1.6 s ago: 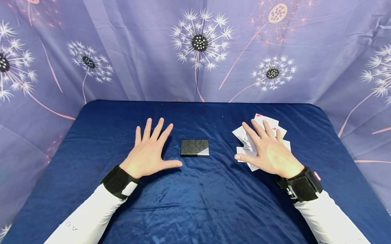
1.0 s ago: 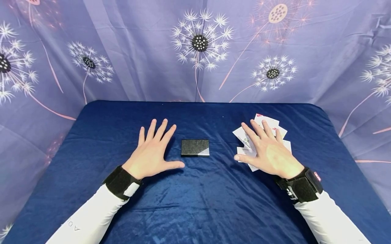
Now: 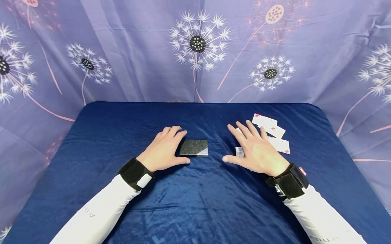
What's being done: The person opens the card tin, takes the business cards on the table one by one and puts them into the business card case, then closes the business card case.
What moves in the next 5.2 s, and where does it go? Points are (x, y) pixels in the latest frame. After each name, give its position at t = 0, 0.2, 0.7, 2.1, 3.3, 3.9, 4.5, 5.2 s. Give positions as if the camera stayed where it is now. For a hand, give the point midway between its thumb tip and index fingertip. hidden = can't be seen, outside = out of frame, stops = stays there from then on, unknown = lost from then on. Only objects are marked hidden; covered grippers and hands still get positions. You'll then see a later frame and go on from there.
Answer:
black business card case: (194, 148) (194, 148) (195, 148) (202, 156) stops
left hand: (190, 146) (192, 147) (193, 149) (200, 158) (199, 160) (199, 159) (197, 152) (191, 139)
right hand: (228, 141) (225, 142) (219, 146) (214, 154) (214, 157) (214, 156) (220, 161) (218, 167)

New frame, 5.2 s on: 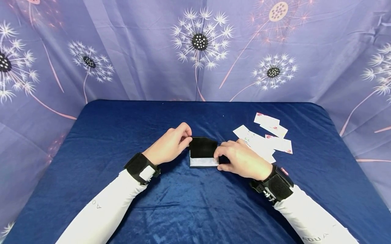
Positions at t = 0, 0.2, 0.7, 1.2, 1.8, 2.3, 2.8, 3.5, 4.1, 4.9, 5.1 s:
left hand: (193, 138) (191, 138) (194, 138) (194, 141) (196, 147) (197, 152) (196, 153) unknown
right hand: (220, 166) (220, 166) (220, 166) (220, 166) (220, 166) (220, 166) (229, 152) (284, 136) (287, 147) (288, 142) (288, 140)

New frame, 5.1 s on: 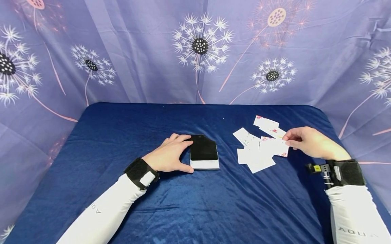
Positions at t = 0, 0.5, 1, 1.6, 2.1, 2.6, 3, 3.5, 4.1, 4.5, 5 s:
white business card with red corners: (274, 147) (271, 143) (262, 139) (245, 133) (227, 135) (211, 140) (203, 144) (203, 149) (203, 157) (204, 160) (204, 161)
right hand: (287, 143) (285, 138) (277, 134) (259, 129) (240, 129) (223, 133) (215, 136) (214, 141) (214, 151) (215, 154) (214, 155)

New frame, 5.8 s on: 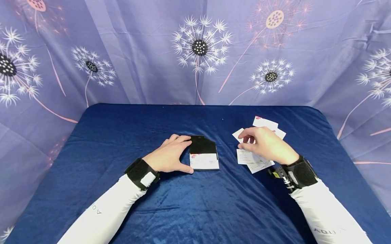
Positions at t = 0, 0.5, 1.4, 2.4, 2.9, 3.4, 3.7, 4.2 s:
white business card: (258, 145) (258, 145) (258, 148) (254, 146) (249, 141) (240, 137) (231, 135) (217, 136)
right hand: (242, 144) (263, 147) (270, 157) (270, 145) (265, 140) (255, 135) (247, 133) (232, 132)

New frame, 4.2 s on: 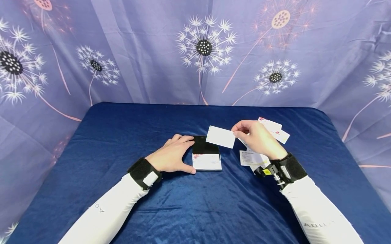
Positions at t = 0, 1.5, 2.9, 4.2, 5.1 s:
white business card: (221, 137) (206, 150) (206, 162) stops
right hand: (235, 133) (219, 142) (218, 156) (251, 142) (263, 160)

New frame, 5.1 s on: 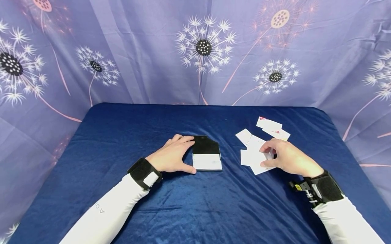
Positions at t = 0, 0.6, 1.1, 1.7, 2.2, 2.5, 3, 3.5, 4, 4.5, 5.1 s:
white business card: (254, 157) (254, 156) (252, 152) (245, 144) (231, 141) (224, 141) (211, 143) (206, 147) (206, 151) (206, 159) (207, 162)
right hand: (263, 160) (265, 153) (265, 148) (257, 140) (244, 136) (236, 135) (223, 137) (217, 141) (217, 146) (217, 152) (216, 156)

